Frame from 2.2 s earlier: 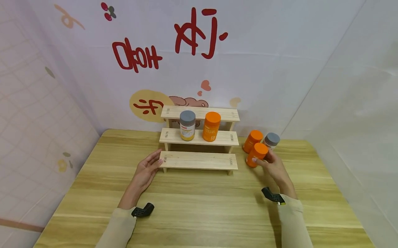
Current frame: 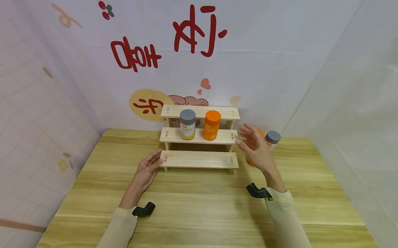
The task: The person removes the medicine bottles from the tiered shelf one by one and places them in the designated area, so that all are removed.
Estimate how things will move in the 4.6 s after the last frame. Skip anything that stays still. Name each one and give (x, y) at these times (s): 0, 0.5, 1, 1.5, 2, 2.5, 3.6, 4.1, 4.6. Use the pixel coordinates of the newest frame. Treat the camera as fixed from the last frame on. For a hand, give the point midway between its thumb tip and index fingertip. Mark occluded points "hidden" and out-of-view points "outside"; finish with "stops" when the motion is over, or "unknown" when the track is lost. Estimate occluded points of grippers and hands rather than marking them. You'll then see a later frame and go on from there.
orange medicine bottle: (211, 125) (211, 125) (211, 125) (211, 125) (212, 126) (216, 128) (237, 136) (251, 140) (267, 140)
right hand: (241, 133) (226, 129) (214, 124) (209, 123) (209, 123) (213, 126) (236, 135) (251, 138) (267, 137)

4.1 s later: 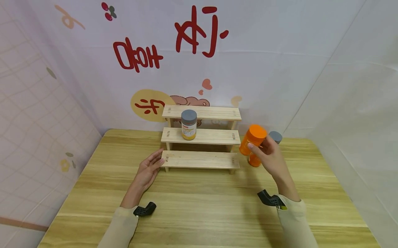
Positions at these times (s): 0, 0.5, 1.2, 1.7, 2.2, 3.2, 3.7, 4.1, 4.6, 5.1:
orange medicine bottle: (252, 140) (269, 141) (287, 141) (287, 145) (281, 152) (278, 157) stops
right hand: (252, 138) (268, 138) (287, 139) (287, 144) (282, 151) (279, 155) (286, 146) (285, 141) (270, 140) (253, 142)

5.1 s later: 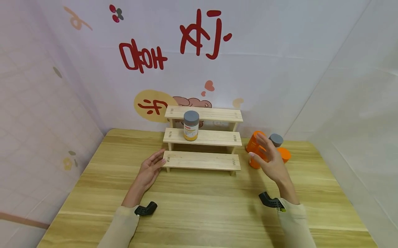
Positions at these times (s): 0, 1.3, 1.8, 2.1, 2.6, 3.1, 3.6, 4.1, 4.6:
white and yellow bottle with gray cap: (191, 125) (191, 125) (191, 125) (191, 125) (191, 125) (190, 126) (196, 127) (205, 130) (217, 132)
right hand: (255, 144) (217, 135) (205, 130) (198, 127) (190, 125) (188, 125) (194, 126) (203, 129) (215, 132)

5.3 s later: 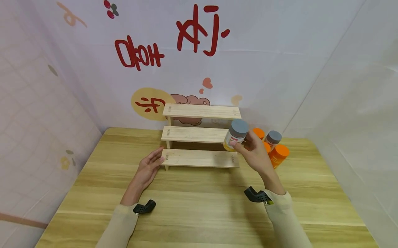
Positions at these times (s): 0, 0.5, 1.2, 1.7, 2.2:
white and yellow bottle with gray cap: (236, 135) (251, 139) (263, 149) (265, 161) (265, 170)
right hand: (234, 137) (249, 140) (263, 149) (266, 161) (266, 171)

